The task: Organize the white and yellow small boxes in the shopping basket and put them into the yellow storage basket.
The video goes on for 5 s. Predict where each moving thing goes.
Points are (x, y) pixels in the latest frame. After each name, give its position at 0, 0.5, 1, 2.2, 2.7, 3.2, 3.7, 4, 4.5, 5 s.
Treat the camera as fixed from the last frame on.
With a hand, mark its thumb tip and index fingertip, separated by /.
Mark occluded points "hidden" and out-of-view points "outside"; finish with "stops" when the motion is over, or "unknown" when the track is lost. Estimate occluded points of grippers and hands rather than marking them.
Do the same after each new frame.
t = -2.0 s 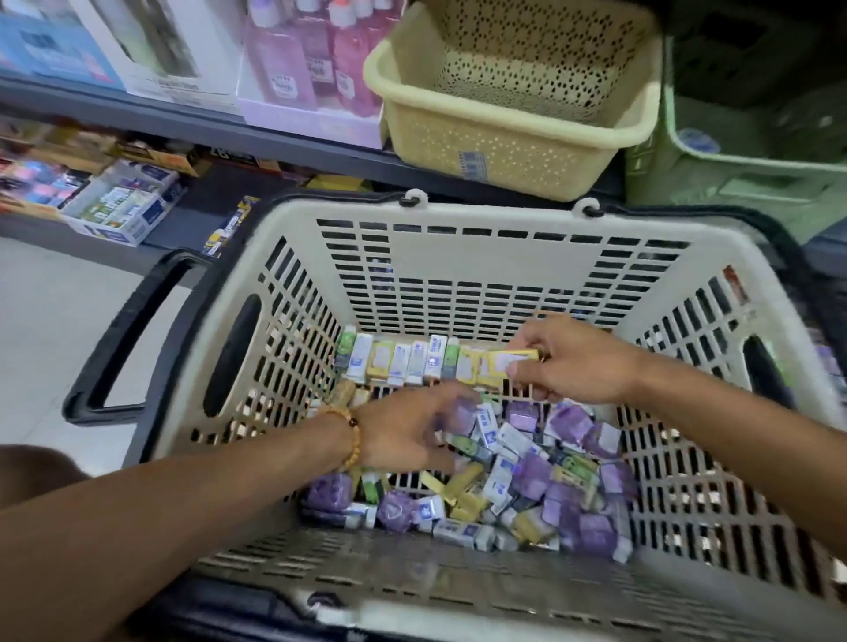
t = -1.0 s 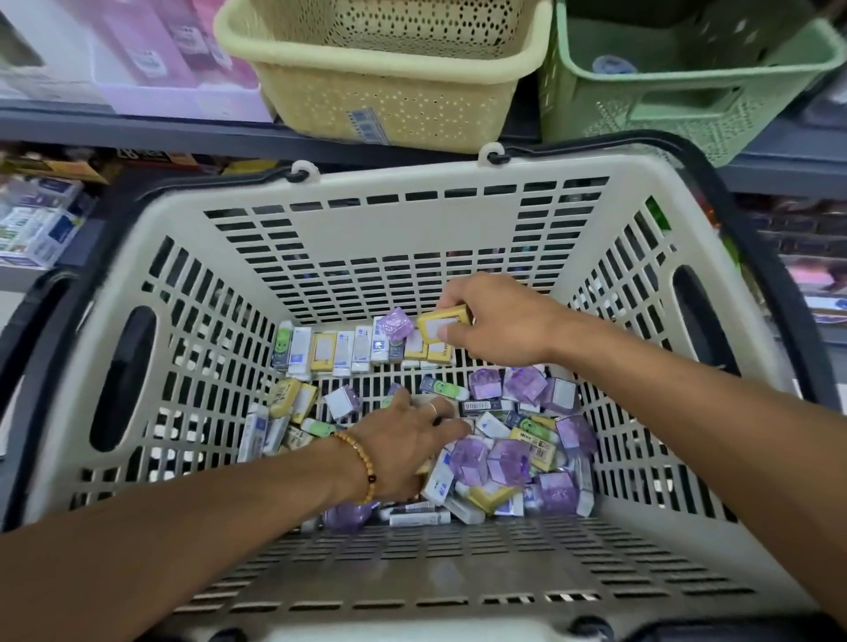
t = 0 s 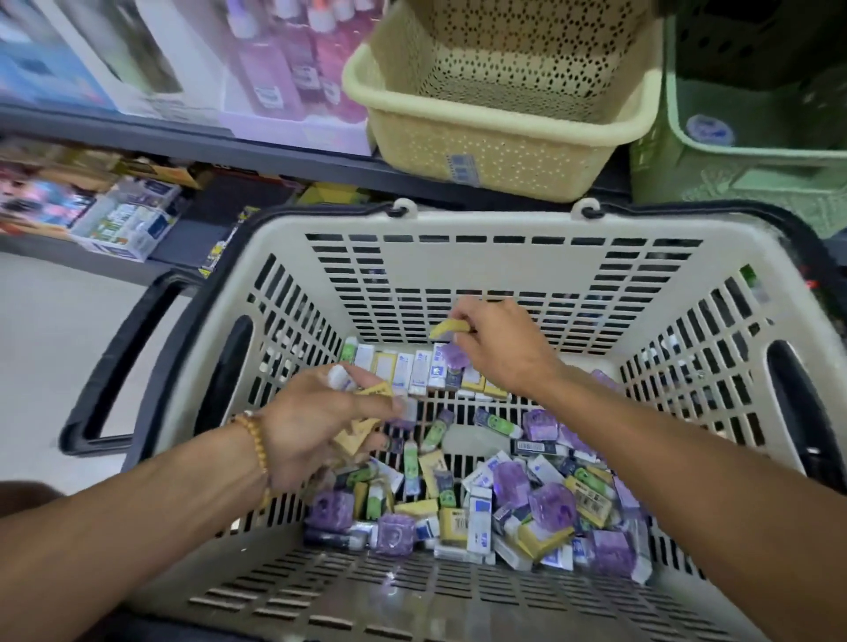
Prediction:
small yellow box: (450, 328) (383, 368) hidden hidden hidden hidden hidden hidden hidden hidden
small yellow box: (372, 397) (346, 406) (358, 381) (414, 357) stops
small yellow box: (352, 436) (317, 435) (325, 405) (425, 360) hidden hidden hidden hidden hidden hidden
small white and blue box: (340, 379) (316, 368) (293, 358) (350, 366) (386, 374) (461, 360) hidden hidden hidden hidden
green and dark eraser: hidden hidden hidden hidden (364, 406) (389, 382) (406, 375) (487, 387) (487, 384) (491, 377)
small white and blue box: (479, 522) (479, 522) (479, 522) (479, 522) (479, 522) (479, 522) (479, 522) (479, 522) (479, 522) (468, 506)
left hand: (407, 420)/(388, 395) (349, 395)/(359, 393) (359, 365)/(362, 366) (365, 362)/(367, 369) (392, 376)/(393, 375) (407, 394)/(410, 379) (413, 383)/(403, 366) (465, 498)/(473, 429) (456, 553)/(469, 457) (453, 548)/(484, 494)
right hand: (455, 332)/(452, 331) (397, 355)/(403, 365) (360, 360)/(357, 372) (431, 341)/(439, 356) (400, 335)/(400, 355) (471, 345)/(467, 359) (415, 361)/(412, 381) (496, 367)/(499, 388) (501, 359)/(505, 383) (508, 353)/(508, 376)

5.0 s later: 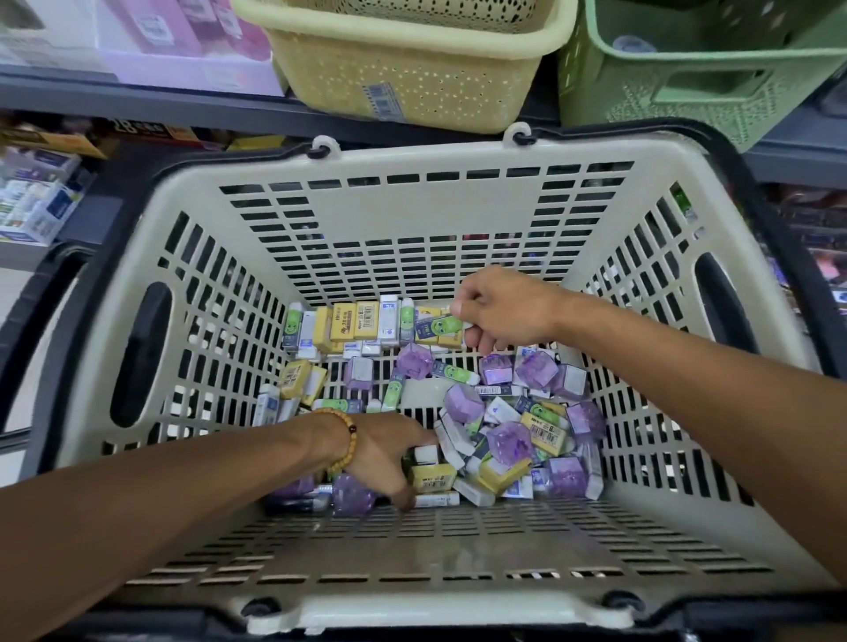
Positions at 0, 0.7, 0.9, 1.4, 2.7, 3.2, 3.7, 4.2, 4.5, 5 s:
green and dark eraser: (439, 326) (443, 321) (444, 325) (453, 346) hidden hidden hidden hidden hidden hidden
small yellow box: (433, 478) (441, 486) (444, 483) (446, 475) (432, 395) (430, 303) (426, 311) (422, 319) (422, 319) hidden
small white and blue box: (437, 499) (445, 502) (445, 501) (435, 500) (431, 426) (402, 375) (390, 327) (460, 329) (445, 322) hidden
small white and blue box: (426, 454) (441, 469) (446, 466) (440, 448) (406, 367) (364, 342) (344, 303) (364, 309) (371, 323) (352, 317)
green and dark eraser: hidden (415, 464) (417, 457) (416, 455) (389, 395) (352, 358) (364, 362) (375, 367) (373, 383) (341, 388)
small yellow box: hidden hidden hidden hidden (341, 436) (318, 414) (315, 382) (333, 389) (329, 397) (294, 420)
purple pencil sharpener: (352, 495) (352, 495) (310, 500) (337, 469) stops
left hand: (416, 496)/(444, 442) (431, 505)/(452, 452) (431, 505)/(456, 450) (436, 496)/(442, 439) (410, 440)/(429, 408) (395, 388)/(396, 359) (390, 344)/(386, 332) (393, 335)/(385, 346) (400, 351)/(390, 362) (341, 380)/(346, 384)
right hand: (454, 301)/(456, 323) (454, 296)/(456, 317) (455, 301)/(457, 320) (451, 310)/(464, 333) (420, 287)/(416, 303) (438, 311)/(446, 314) (411, 308)/(390, 297) (471, 309)/(460, 312) (460, 295)/(446, 303) (362, 300)/(364, 323)

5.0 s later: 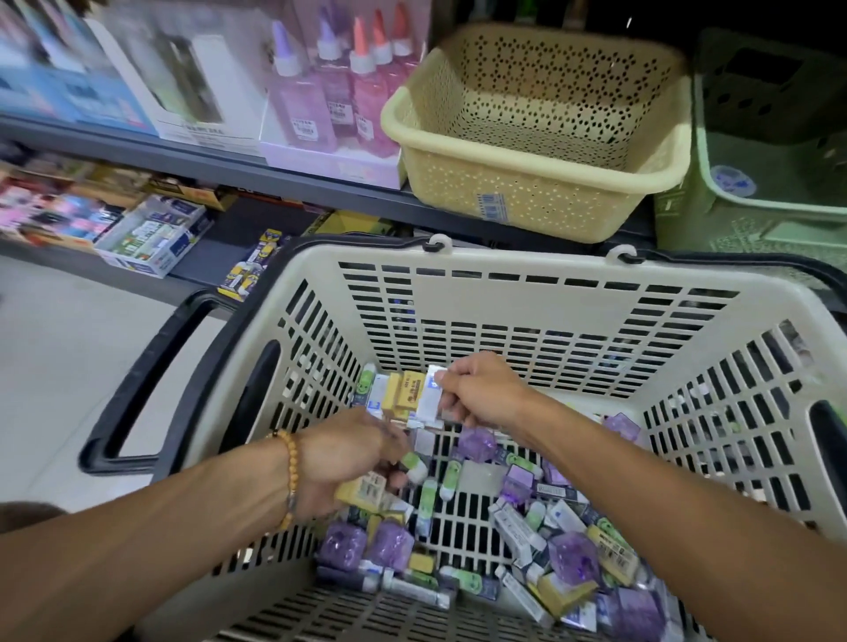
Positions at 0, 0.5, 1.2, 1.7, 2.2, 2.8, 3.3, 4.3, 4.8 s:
green and dark eraser: (412, 465) (363, 432) (360, 421) (368, 407) (425, 395) hidden hidden hidden hidden
small yellow box: (363, 490) (320, 477) (318, 469) (333, 451) (379, 448) (396, 413) (474, 430) (480, 421) (489, 424)
purple pencil sharpener: (390, 545) (390, 545) (390, 545) (390, 545) (390, 545) (390, 545) (380, 549) (439, 529) (439, 529)
left hand: (413, 456)/(416, 460) (368, 429)/(372, 427) (361, 420)/(363, 410) (371, 411)/(368, 399) (386, 460)/(407, 431) (411, 436)/(399, 414) (378, 578)/(401, 533) (356, 580)/(424, 511) unknown
right hand: (436, 375)/(435, 397) (388, 384)/(388, 365) (393, 409)/(394, 368) (372, 406)/(378, 429) (437, 393)/(436, 397) (399, 413)/(398, 423) (465, 405)/(475, 421) (470, 402)/(480, 412) (480, 406)/(492, 422)

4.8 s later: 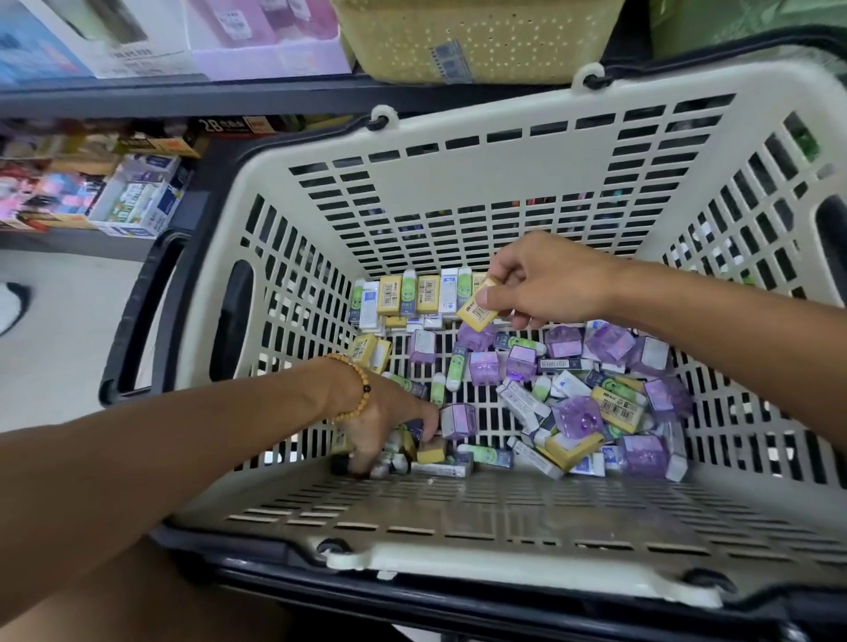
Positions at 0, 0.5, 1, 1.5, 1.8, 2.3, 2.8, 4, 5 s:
small yellow box: (480, 306) (481, 306) (480, 297) (426, 293) (402, 276) hidden hidden hidden hidden
green and dark eraser: hidden hidden hidden (367, 346) (391, 297) (462, 281) hidden hidden hidden
small white and blue box: hidden hidden (430, 422) (342, 293) (347, 286) (348, 287) (369, 284) (384, 264) (427, 286)
small yellow box: hidden hidden hidden hidden (369, 315) (384, 300) (405, 292) (419, 279) (468, 284)
green and dark eraser: hidden hidden hidden hidden (359, 331) (368, 326) (383, 326) (401, 304) (415, 328)
right hand: (474, 293)/(490, 308) (475, 295)/(489, 308) (474, 284)/(487, 292) (442, 281)/(435, 292) (416, 229)/(414, 263) (460, 277)/(463, 276) (408, 238)/(408, 270) (403, 275)/(405, 271) (421, 275)/(425, 286)

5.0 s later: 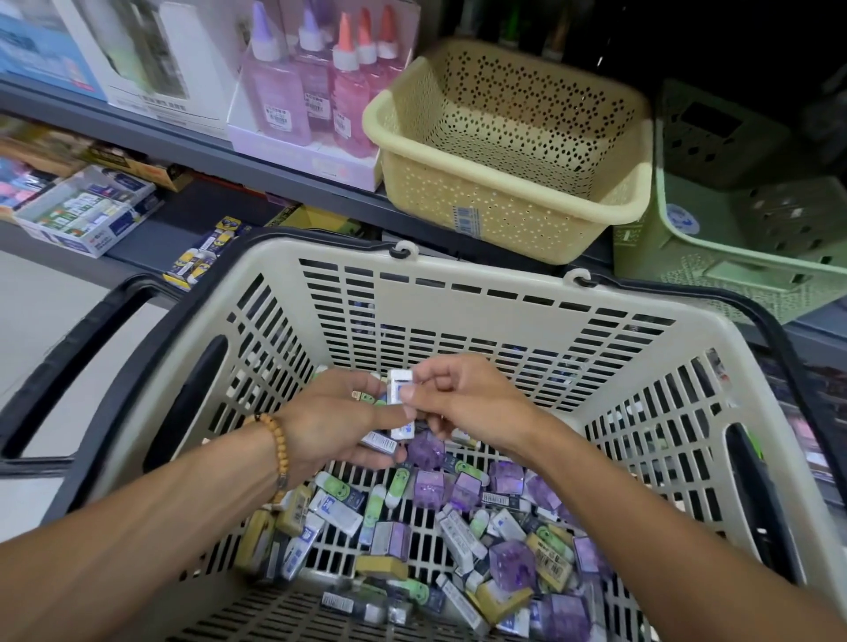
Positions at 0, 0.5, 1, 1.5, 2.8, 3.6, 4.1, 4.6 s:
small white and blue box: (401, 402) (468, 410) hidden hidden hidden hidden hidden hidden
small yellow box: (430, 399) (448, 404) hidden hidden hidden hidden hidden hidden
green and dark eraser: (380, 442) (390, 395) (385, 406) (343, 390) hidden hidden hidden hidden
green and dark eraser: hidden hidden hidden (276, 458) (414, 404) (412, 405) (411, 405) (412, 396)
left hand: (418, 412)/(405, 402) (404, 430)/(394, 392) (409, 452)/(417, 415) (279, 464)/(308, 444) (290, 533)/(335, 462) (246, 551)/(312, 502) unknown
right hand: (397, 389)/(398, 401) (481, 411)/(477, 413) (381, 401)/(384, 402) (358, 375)/(357, 390) (425, 420)/(424, 437) (424, 415)/(428, 430) (423, 415)/(425, 425) (421, 402)/(417, 406)

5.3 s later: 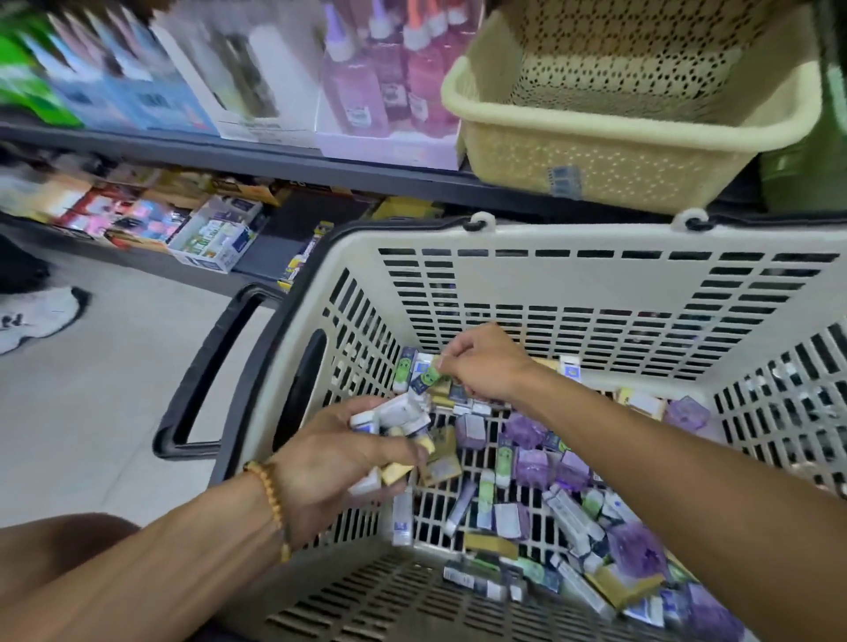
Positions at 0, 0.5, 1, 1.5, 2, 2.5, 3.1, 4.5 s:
small white and blue box: (398, 410) (392, 391) (413, 366) (435, 380) (430, 361) stops
small yellow box: (404, 462) (408, 440) (420, 432) (406, 420) (396, 397) (410, 385) (399, 376) (473, 378)
small white and blue box: (365, 450) (369, 431) (381, 433) (368, 448) (367, 434) (367, 415) (361, 406) (439, 427)
green and dark eraser: hidden hidden hidden (424, 435) (422, 405) (438, 396) (489, 383) hidden
left hand: (428, 469)/(417, 416) (434, 442)/(420, 400) (452, 446)/(451, 411) (432, 418)/(437, 421) (410, 378)/(424, 395) (416, 361)/(419, 378) (400, 351)/(402, 367) (483, 397)/(467, 383)
right hand: (441, 365)/(442, 378) (411, 350)/(415, 372) (430, 356)/(425, 370) (425, 352)/(430, 368) (445, 326)/(433, 351) (447, 380)/(440, 376) (474, 352)/(503, 378) (475, 366)/(475, 383)

